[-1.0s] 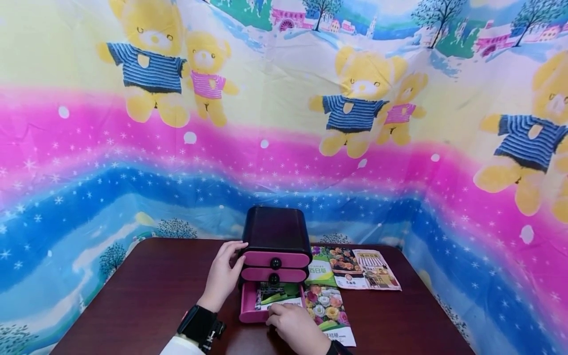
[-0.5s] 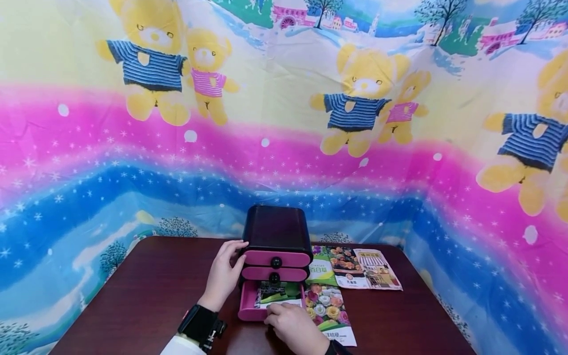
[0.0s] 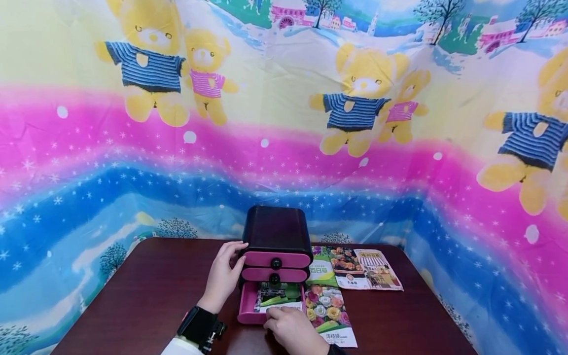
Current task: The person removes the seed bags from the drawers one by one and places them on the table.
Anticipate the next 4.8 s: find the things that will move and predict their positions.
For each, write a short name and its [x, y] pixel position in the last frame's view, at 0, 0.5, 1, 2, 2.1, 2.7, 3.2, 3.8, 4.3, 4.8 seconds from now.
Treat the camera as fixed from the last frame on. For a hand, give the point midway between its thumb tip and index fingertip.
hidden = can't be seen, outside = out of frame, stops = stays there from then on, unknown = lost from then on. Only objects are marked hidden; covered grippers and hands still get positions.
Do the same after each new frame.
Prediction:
green vegetable seed bag: [279, 296] [279, 296] [279, 296] [276, 298] [276, 298] [271, 298] [271, 298] [269, 295] [273, 295] [290, 288]
left hand: [247, 251] [247, 251] [245, 258] [244, 274] stops
right hand: [266, 330] [267, 337] [277, 318] [290, 312] [289, 312] [285, 311] [282, 311] [285, 303] [291, 301] [310, 281]

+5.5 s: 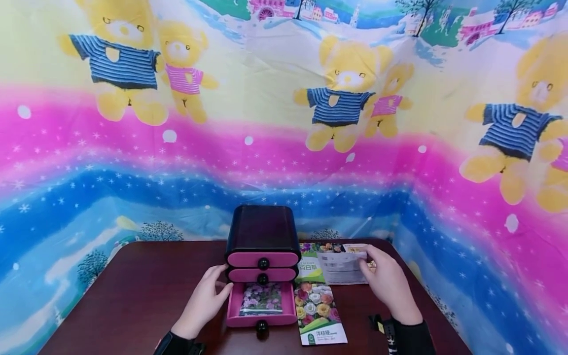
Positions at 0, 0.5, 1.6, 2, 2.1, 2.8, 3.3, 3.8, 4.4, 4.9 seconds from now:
green vegetable seed bag: [343, 268] [353, 275] [359, 285] [359, 298] [359, 300] [357, 311] [359, 316] [357, 317] [350, 314] [350, 314]
right hand: [360, 257] [369, 264] [377, 292] [381, 313] [382, 317] [377, 335] [379, 343] [372, 333] [311, 302] [282, 288]

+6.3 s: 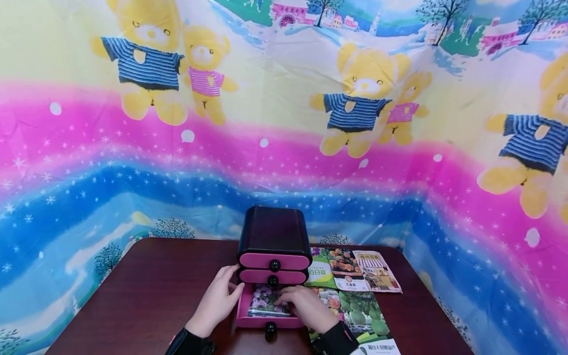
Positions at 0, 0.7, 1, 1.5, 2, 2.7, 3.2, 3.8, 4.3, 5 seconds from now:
purple flower seed bag: [269, 302] [267, 301] [268, 300] [275, 300] [280, 297] [301, 286] [356, 277] [409, 293] [414, 298] [408, 315]
right hand: [283, 307] [279, 310] [283, 304] [291, 304] [296, 296] [319, 271] [378, 268] [435, 289] [441, 303] [436, 334]

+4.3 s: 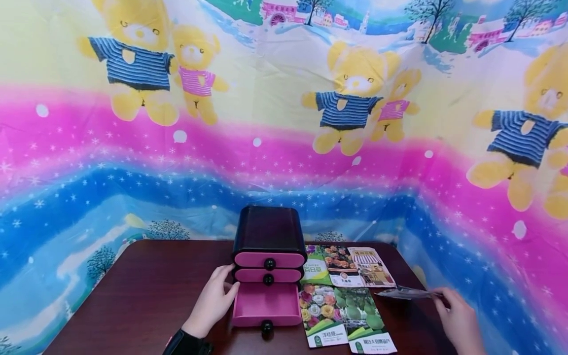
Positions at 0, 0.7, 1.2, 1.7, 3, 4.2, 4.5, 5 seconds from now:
purple flower seed bag: [407, 293] [401, 309] [401, 315] stops
left hand: [237, 274] [237, 274] [237, 275] [237, 275] [239, 292] [233, 302] [234, 300] [233, 293]
right hand: [433, 297] [429, 327] [428, 340] [426, 341] [297, 305] [294, 303] [295, 303] [295, 297]

